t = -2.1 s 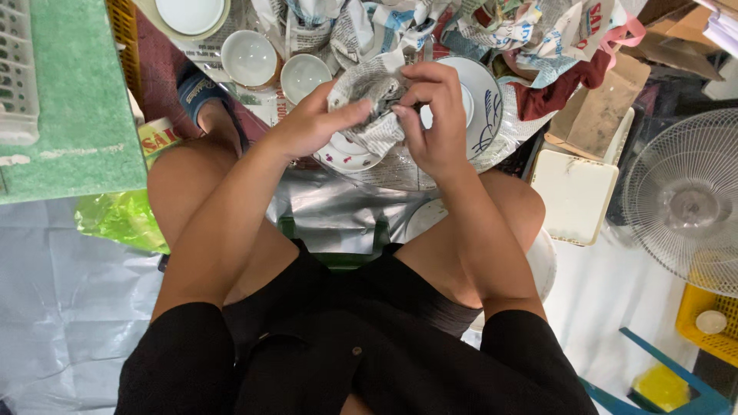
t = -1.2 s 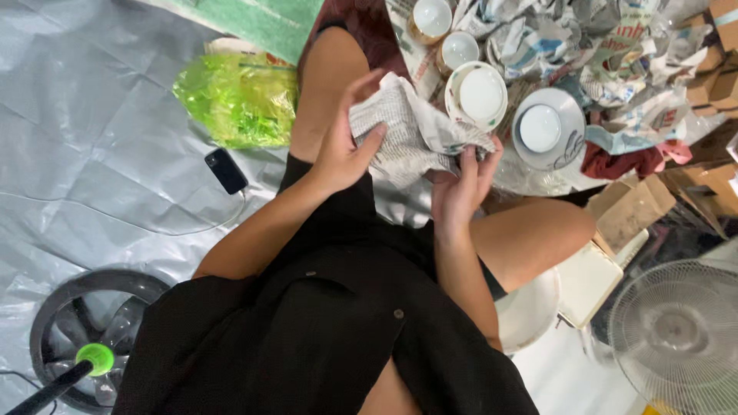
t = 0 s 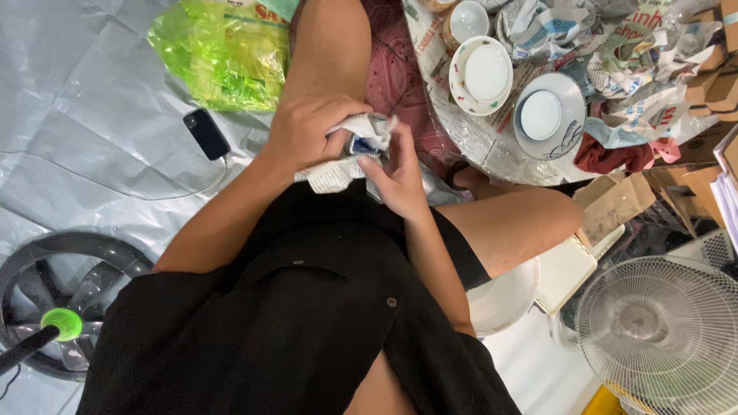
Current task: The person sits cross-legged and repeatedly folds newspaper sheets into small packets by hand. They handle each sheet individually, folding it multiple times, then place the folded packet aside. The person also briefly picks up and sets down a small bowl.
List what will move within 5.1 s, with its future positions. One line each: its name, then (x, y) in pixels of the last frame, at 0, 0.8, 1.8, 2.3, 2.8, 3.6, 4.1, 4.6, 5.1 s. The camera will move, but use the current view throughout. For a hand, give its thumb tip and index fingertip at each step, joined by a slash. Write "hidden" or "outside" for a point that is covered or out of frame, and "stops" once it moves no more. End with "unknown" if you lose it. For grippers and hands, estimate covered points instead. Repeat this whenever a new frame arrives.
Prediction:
newspaper sheet with blue headline and photo of people: (346, 156) (370, 158) (456, 151) (407, 142) (417, 144) (404, 179) (369, 133) (353, 121) (374, 141)
small blue-and-white ceramic piece: (364, 145) hidden (436, 59) hidden hidden outside stops
left hand: (349, 127)/(364, 112) (372, 138)/(398, 128) (417, 59)/(411, 51) unknown
right hand: (367, 157)/(384, 119) (395, 134)/(408, 112) (466, 156)/(476, 143) (451, 160)/(461, 160) (451, 150)/(461, 149) (427, 168)/(436, 156) (419, 137)/(435, 114) (410, 114)/(410, 100) (425, 87)/(425, 90)

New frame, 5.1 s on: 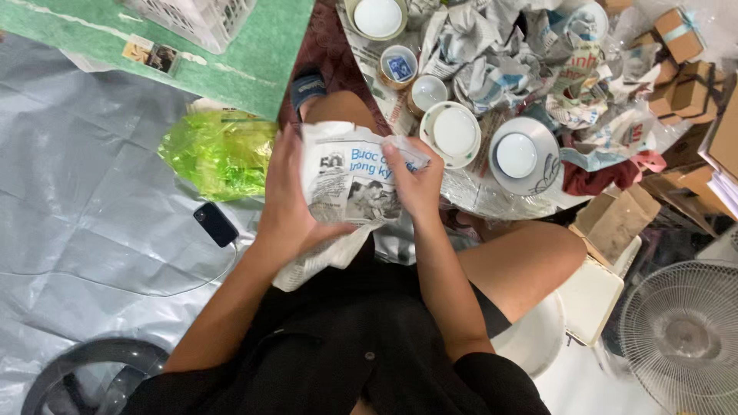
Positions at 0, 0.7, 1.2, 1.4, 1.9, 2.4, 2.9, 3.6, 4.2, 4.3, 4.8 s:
newspaper sheet with blue headline and photo of people: (346, 194) (338, 156) (333, 149) (341, 144) (374, 136) (341, 127) (345, 130) (340, 177) (335, 170) (334, 172) (340, 201)
left hand: (357, 220)/(294, 127) (352, 193)/(307, 128) (310, 149)/(292, 104) (302, 141)/(265, 95) (331, 175)/(330, 171) (307, 137)/(306, 142) (315, 140)/(313, 145) (290, 140)/(300, 140) (289, 135)/(299, 131) (304, 132)/(300, 122) (353, 172)/(342, 162)
right hand: (390, 131)/(391, 133) (356, 172)/(399, 134) (385, 152)/(388, 149) (388, 147)/(381, 148) (414, 134)/(411, 143) (390, 161)/(400, 143) (378, 159)/(381, 149) (383, 155)/(380, 142) (387, 149)/(381, 147) (379, 157)/(390, 144) (368, 182)/(385, 147)

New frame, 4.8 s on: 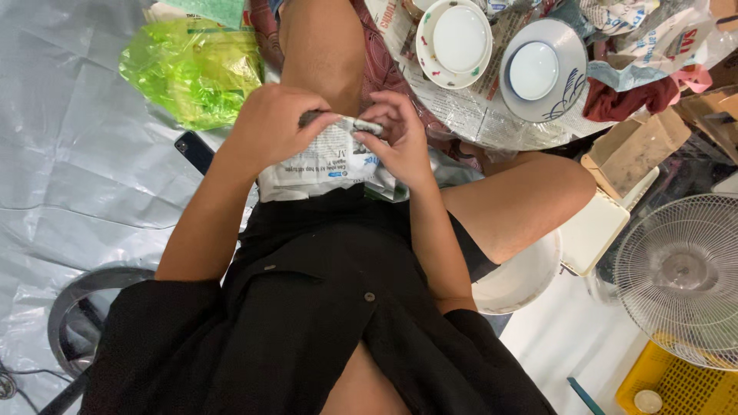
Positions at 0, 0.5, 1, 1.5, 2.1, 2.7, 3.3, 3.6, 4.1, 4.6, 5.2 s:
newspaper sheet with blue headline and photo of people: (329, 156) (343, 156) (347, 174) (327, 183) (323, 145) (344, 159) (335, 138) (344, 143) (361, 183) (347, 128) (347, 137)
left hand: (337, 122)/(326, 111) (328, 123)/(319, 117) (323, 145)/(316, 123) (312, 149)/(305, 137) (291, 121)/(288, 118) (287, 141)/(305, 122) (276, 118)/(295, 129) (296, 122)/(301, 103) (308, 180)/(312, 164) (330, 152)/(335, 140) (301, 122)/(313, 133)
right hand: (359, 134)/(375, 93) (395, 122)/(391, 115) (386, 142)/(389, 130) (373, 164)/(380, 152) (367, 151)/(367, 121) (374, 143)/(376, 125) (362, 143)/(364, 103) (373, 130)/(376, 110) (374, 158)/(366, 146) (372, 148)/(375, 131) (395, 132)/(383, 124)

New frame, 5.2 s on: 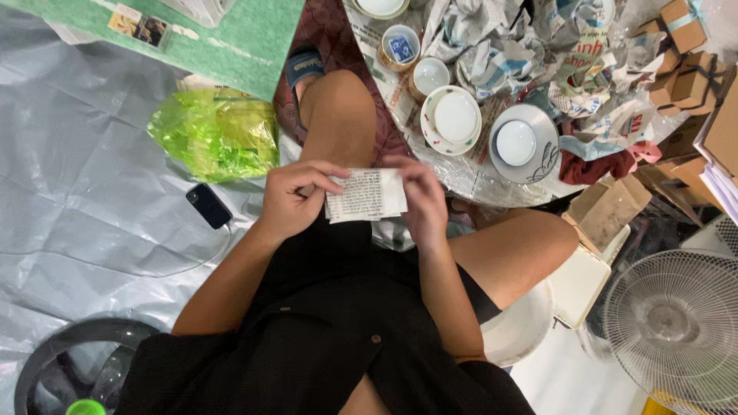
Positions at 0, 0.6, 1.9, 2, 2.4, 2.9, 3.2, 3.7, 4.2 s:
newspaper sheet with blue headline and photo of people: (364, 194) (360, 185) (376, 209) (366, 210) (371, 200) (379, 210) (378, 213) (376, 212) (367, 182)
left hand: (327, 181)/(337, 190) (336, 170)/(337, 157) (346, 200)/(359, 197) (343, 195)/(354, 194) (343, 189)/(358, 181) (364, 202)/(364, 189) (362, 208)/(362, 198) (364, 204)/(366, 194) (354, 170)/(352, 162)
right hand: (404, 190)/(395, 184) (371, 182)/(375, 161) (383, 211)/(380, 196) (382, 220)/(378, 203) (386, 195)/(383, 182) (388, 216)/(388, 210) (393, 221)/(394, 209) (389, 215)/(397, 209) (403, 211)/(405, 188)

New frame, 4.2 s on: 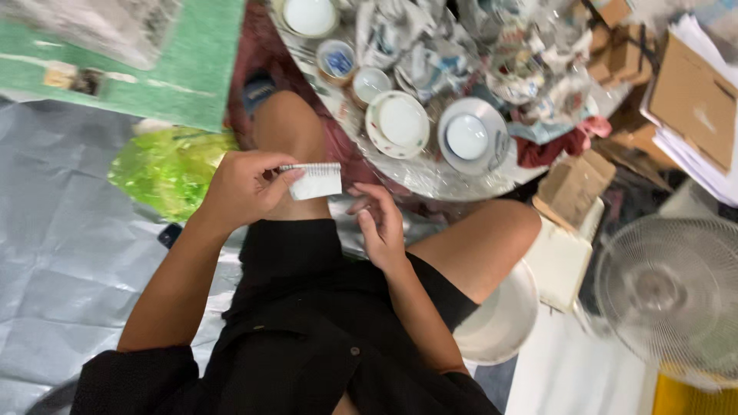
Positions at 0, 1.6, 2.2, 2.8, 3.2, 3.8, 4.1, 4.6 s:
newspaper sheet with blue headline and wide illustration: (386, 32) (386, 32) (386, 32) (419, 10) (425, 31) (426, 197) (416, 202) (430, 191)
left hand: (299, 171)/(296, 164) outside (384, 33)/outside (405, 41)/(398, 29) (395, 58)/(400, 49) (398, 221)/(409, 204) (396, 227)/(407, 196) (393, 204)/(385, 191)
right hand: (360, 204)/(358, 181) (316, 204)/(309, 187) (331, 192)/(327, 174) (335, 184)/(332, 169) (372, 175)/(371, 159) (433, 207)/(442, 188) (421, 201)/(436, 184) (457, 205)/(435, 182)

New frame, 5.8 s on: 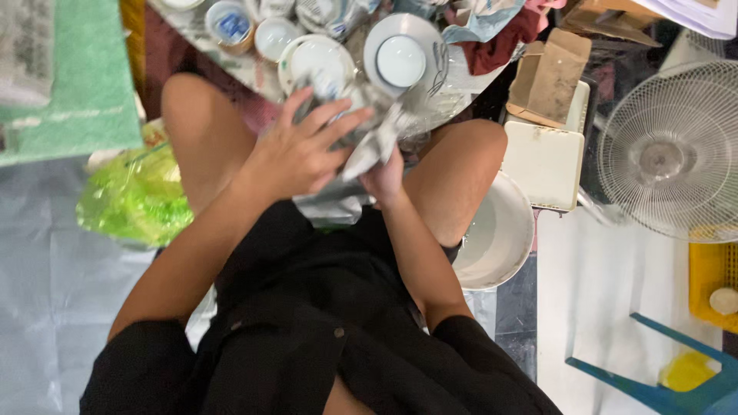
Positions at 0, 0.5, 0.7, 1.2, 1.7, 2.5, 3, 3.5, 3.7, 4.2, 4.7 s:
newspaper sheet with blue headline and wide illustration: (363, 129) (509, 101) (517, 93) (469, 83) (285, 78) (312, 106) (341, 109) (312, 131) (311, 136) (292, 134) (302, 85)
small white bowl with blue pattern: hidden (394, 54) (406, 45) (394, 50) (397, 44) stops
left hand: (338, 158)/(347, 148) (388, 85)/(386, 72) (405, 70)/(400, 62) (391, 75)/(393, 58) (246, 90)/(242, 76) (267, 130)/(265, 119) (265, 97)/(253, 81) (247, 76)/(251, 75) (244, 78)/(248, 83) (218, 66)/(218, 61) (265, 100)/(267, 96)
right hand: (394, 130)/(373, 124) (504, 154)/(499, 125) (522, 148)/(520, 118) (488, 142)/(484, 113) (343, 117)/(375, 67) (407, 73)/(398, 81) (419, 72)/(410, 85) (370, 83)/(371, 75) (382, 67)/(379, 72) (349, 119)/(353, 101) (381, 92)/(380, 77)

